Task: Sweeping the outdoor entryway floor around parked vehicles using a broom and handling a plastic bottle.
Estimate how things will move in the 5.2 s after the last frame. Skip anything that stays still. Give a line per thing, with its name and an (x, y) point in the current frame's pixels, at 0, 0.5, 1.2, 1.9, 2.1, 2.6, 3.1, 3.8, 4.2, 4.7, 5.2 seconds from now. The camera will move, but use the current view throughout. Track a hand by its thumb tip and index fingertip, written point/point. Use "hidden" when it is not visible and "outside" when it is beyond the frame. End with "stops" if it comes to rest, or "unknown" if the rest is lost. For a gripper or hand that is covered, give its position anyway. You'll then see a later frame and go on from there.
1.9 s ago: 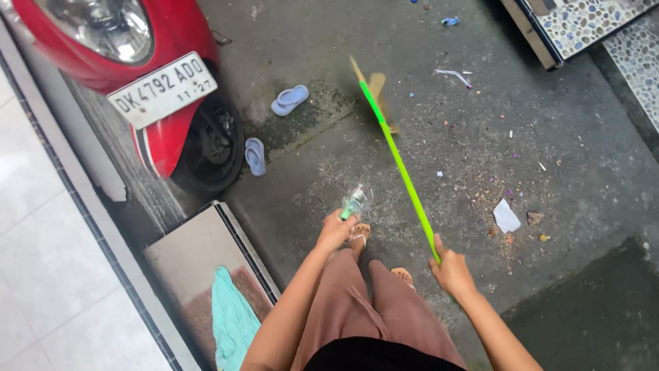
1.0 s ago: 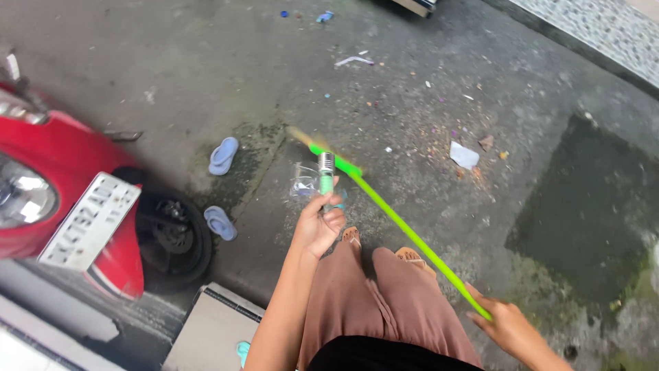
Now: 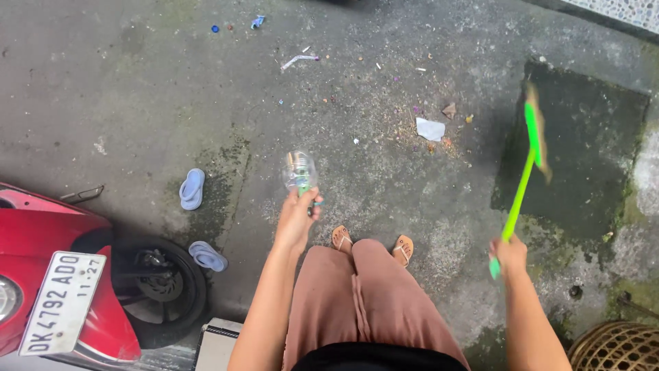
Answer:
green broom: (526, 175) (397, 178) (494, 178) (569, 135) (495, 138) (564, 88) (437, 114) (521, 59) (494, 63) (500, 26) (447, 80)
small green bottle with clear plastic cup: (301, 174) (336, 182) (391, 153) (428, 80) (435, 63) (459, 49) (471, 43) (460, 77) (459, 74) (452, 78) (445, 70)
white paper scrap: (430, 129) (342, 101) (296, 101) stops
left hand: (316, 190)/(317, 188) (335, 202)/(320, 172) (375, 152)/(389, 160) (431, 84)/(425, 79) (437, 71)/(430, 68) (462, 55)/(454, 57) (471, 55)/(467, 56) (464, 88)/(456, 88) (464, 83)/(455, 83) (456, 86)/(452, 89) (445, 78)/(446, 84)
right hand: (496, 238)/(496, 236) (433, 283)/(436, 262) (473, 223)/(470, 225) (547, 195)/(544, 196) (500, 197)/(494, 200) (573, 161)/(558, 178) (480, 185)/(476, 167) (506, 112)/(502, 116) (518, 162)/(525, 139) (485, 75)/(487, 71) (513, 166)/(511, 141)

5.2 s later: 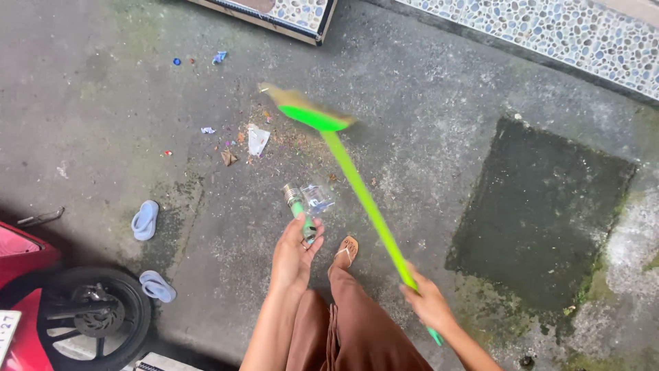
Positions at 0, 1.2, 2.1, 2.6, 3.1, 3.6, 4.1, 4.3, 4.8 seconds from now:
green broom: (353, 177) (399, 234) (299, 223) (170, 197) (279, 254) (176, 223) (139, 239) (88, 212) (247, 167)
small green bottle with clear plastic cup: (306, 204) (250, 239) (117, 247) (78, 256) (76, 254) (60, 255) (33, 263) (23, 265) (8, 213)
white paper scrap: (257, 139) (257, 139) (257, 139) (48, 150) (119, 114) stops
dry brown leaf: (229, 158) (229, 158) (229, 158) (229, 158) (229, 158) (3, 177) (127, 115) stops
small bluish-white scrap: (208, 130) (208, 130) (208, 130) (208, 130) (208, 130) outside (115, 111) stops
left hand: (299, 217)/(309, 215) (237, 248)/(256, 247) (106, 258)/(132, 260) (64, 268)/(94, 263) (63, 265)/(90, 262) (47, 268)/(77, 262) (21, 277)/(49, 267) (13, 279)/(41, 271) outside/(27, 229)
right hand: (403, 286)/(407, 256) (376, 297)/(382, 294) (289, 274)/(287, 278) (220, 293)/(229, 269) (276, 294)/(276, 288) (205, 327)/(217, 301) (166, 268)/(174, 268) (160, 269)/(164, 260) (254, 213)/(255, 212)

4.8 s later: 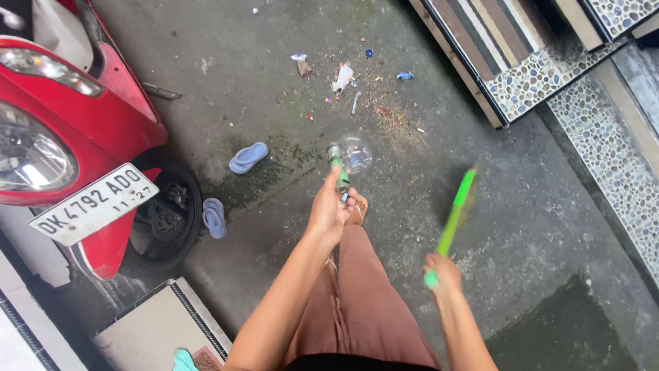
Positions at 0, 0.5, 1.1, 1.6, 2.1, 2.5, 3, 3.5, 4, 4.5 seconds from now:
green broom: (454, 216) (392, 128) (409, 126) (454, 130) (433, 115) (381, 40) (459, 129) outside (409, 96) outside
small green bottle with clear plastic cup: (348, 161) (385, 100) (374, 79) (372, 69) (353, 73) (345, 62) (309, 16) (254, 9) outside (242, 29)
white paper scrap: (343, 77) (331, 33) (291, 21) stops
pale plastic straw wrapper: (355, 102) (310, 12) (268, 10) stops
crumpled blue wrapper: (405, 75) (405, 75) (405, 75) outside outside outside outside outside outside outside
left hand: (336, 168)/(346, 180) (373, 107)/(384, 121) (366, 87)/(375, 101) (363, 76)/(375, 90) (345, 80)/(357, 95) (338, 69)/(348, 83) (300, 22)/(312, 33) (245, 14)/(259, 27) (235, 4)/(249, 15) (233, 32)/(248, 41)
right hand: (432, 255)/(431, 253) (425, 220)/(423, 199) (394, 159)/(397, 163) (465, 215)/(465, 205) (401, 132)/(404, 132) (414, 129)/(412, 120) (417, 134)/(411, 139) outside (370, 93)/(370, 96) outside

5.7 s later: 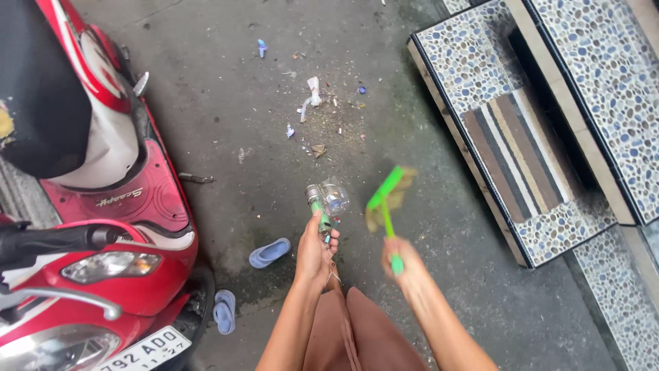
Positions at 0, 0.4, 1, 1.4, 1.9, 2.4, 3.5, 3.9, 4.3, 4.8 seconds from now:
green broom: (386, 211) (372, 131) (395, 101) (402, 206) (408, 132) (392, 282) (323, 168) (290, 231) (307, 142) (281, 296)
small green bottle with clear plastic cup: (325, 204) (325, 200) (376, 150) (345, 157) (348, 163) (337, 165) (313, 210) (327, 187) (306, 168) (280, 170)
white paper scrap: (314, 90) (314, 90) (359, 59) (309, 83) stops
pale plastic straw wrapper: (305, 107) (305, 107) (318, 100) (324, 89) (324, 89) (324, 89) (324, 89) (324, 89) hidden hidden
left hand: (316, 213)/(330, 219) (316, 212)/(329, 220) (371, 165)/(380, 171) (343, 169)/(353, 166) (347, 178)/(358, 178) (337, 181)/(348, 180) (315, 227)/(326, 222) (325, 203)/(336, 199) (303, 182)/(316, 181) (277, 184)/(292, 182)
right hand: (387, 238)/(392, 242) (400, 201)/(403, 204) (431, 158)/(425, 158) (504, 248)/(487, 242) (477, 181)/(468, 166) (461, 277)/(464, 280) (376, 214)/(375, 214) (375, 241)/(372, 244) (383, 209)/(377, 201) (344, 235)/(343, 237)

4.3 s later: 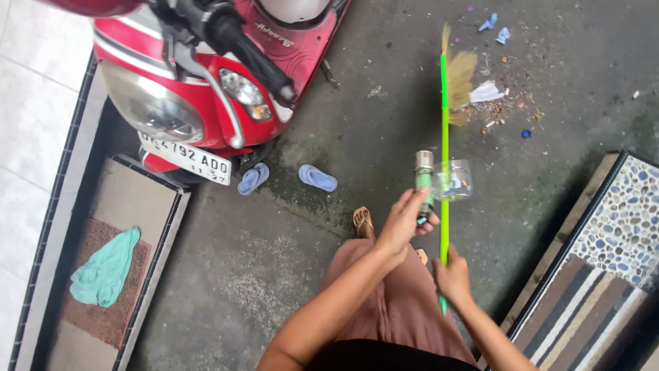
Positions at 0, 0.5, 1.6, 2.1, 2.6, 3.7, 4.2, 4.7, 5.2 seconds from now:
green broom: (445, 149) (303, 221) (428, 78) (497, 151) (521, 189) (598, 164) (523, 195) (571, 111) (508, 90)
small green bottle with clear plastic cup: (438, 182) (420, 162) (410, 151) (453, 125) (537, 101) (613, 88) (618, 79) (581, 36) outside
white paper scrap: (486, 93) (486, 93) (486, 93) (486, 93) outside (586, 36) stops
pale plastic straw wrapper: hidden hidden hidden hidden outside (574, 4) stops
dry brown leaf: (458, 111) (458, 111) (458, 111) (536, 66) outside (623, 16) stops
left hand: (424, 189)/(431, 198) (406, 170)/(416, 178) (397, 160)/(407, 168) (442, 133)/(447, 142) (523, 109)/(526, 124) (600, 95)/(596, 111) (604, 86)/(600, 106) (565, 41)/(561, 64) outside
right hand: (438, 258)/(440, 247) (386, 235)/(384, 236) (409, 163)/(410, 160) (516, 222)/(513, 226) (580, 283)/(569, 266) (605, 248)/(609, 237) (582, 275)/(565, 265) (561, 231)/(564, 213) (526, 167)/(515, 168)

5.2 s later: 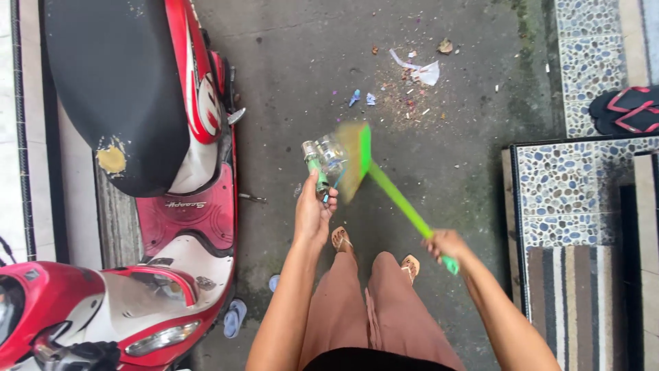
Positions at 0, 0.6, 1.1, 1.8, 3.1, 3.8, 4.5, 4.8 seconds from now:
green broom: (383, 182) (293, 204) (375, 118) (441, 145) (418, 288) (448, 253) (432, 135) (435, 105)
small green bottle with clear plastic cup: (323, 163) (259, 159) (265, 163) (342, 194) (374, 197) (391, 175) (363, 74) (351, 56)
left hand: (313, 173)/(325, 181) (250, 171)/(263, 172) (256, 173)/(272, 179) (333, 206)/(344, 213) (366, 210)/(375, 215) (382, 185)/(391, 193) (353, 80)/(362, 92) (341, 61)/(350, 72)
right hand: (431, 239)/(423, 243) (335, 246)/(329, 243) (385, 206)/(388, 193) (452, 230)/(454, 224) (483, 339)/(476, 335) (513, 325)/(508, 305) (476, 226)/(480, 211) (447, 159)/(453, 156)

